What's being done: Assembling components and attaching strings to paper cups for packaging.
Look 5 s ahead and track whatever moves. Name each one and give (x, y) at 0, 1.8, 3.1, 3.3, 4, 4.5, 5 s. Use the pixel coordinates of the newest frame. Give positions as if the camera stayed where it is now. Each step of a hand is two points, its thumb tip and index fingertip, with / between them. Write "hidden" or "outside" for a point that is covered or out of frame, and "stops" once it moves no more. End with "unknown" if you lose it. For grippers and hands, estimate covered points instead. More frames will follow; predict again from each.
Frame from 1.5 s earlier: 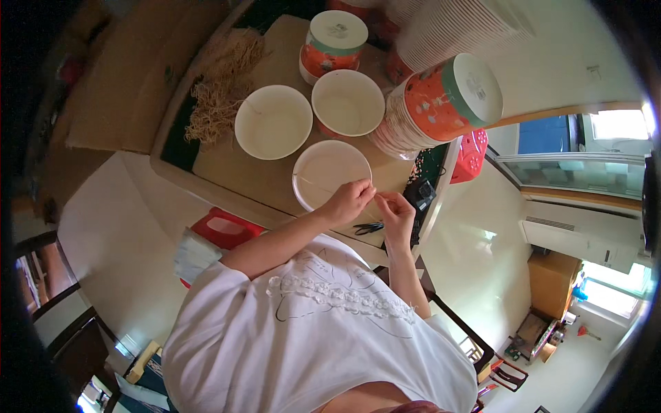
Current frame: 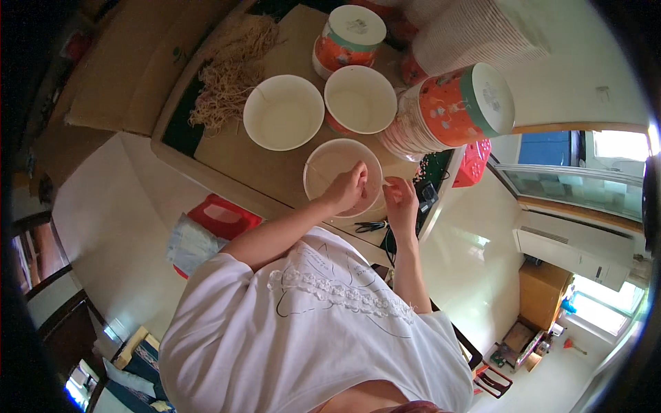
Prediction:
thin tan string: (380, 184) (365, 184) (367, 181) (368, 181) (361, 181) stops
right hand: (384, 187)/(384, 182) (373, 186)/(372, 183) (369, 183)/(369, 183) (368, 185)/(370, 184) (368, 190)/(367, 181) (360, 190)/(361, 187) (360, 190)/(361, 187)

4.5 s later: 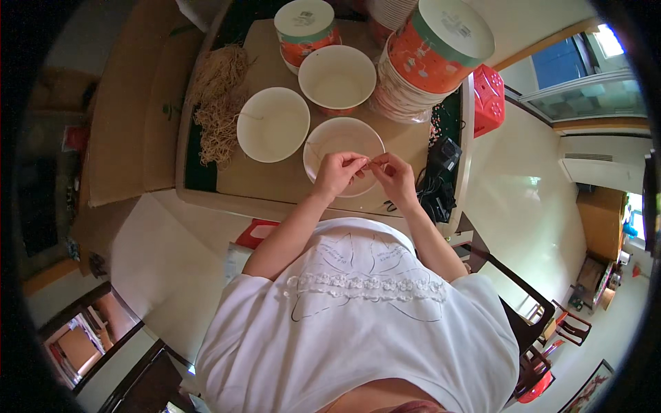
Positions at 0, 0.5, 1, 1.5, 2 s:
left hand: (363, 160)/(368, 161) (362, 163)/(366, 163) (361, 161)/(360, 160) (355, 156)/(356, 155) (358, 161)/(360, 164)

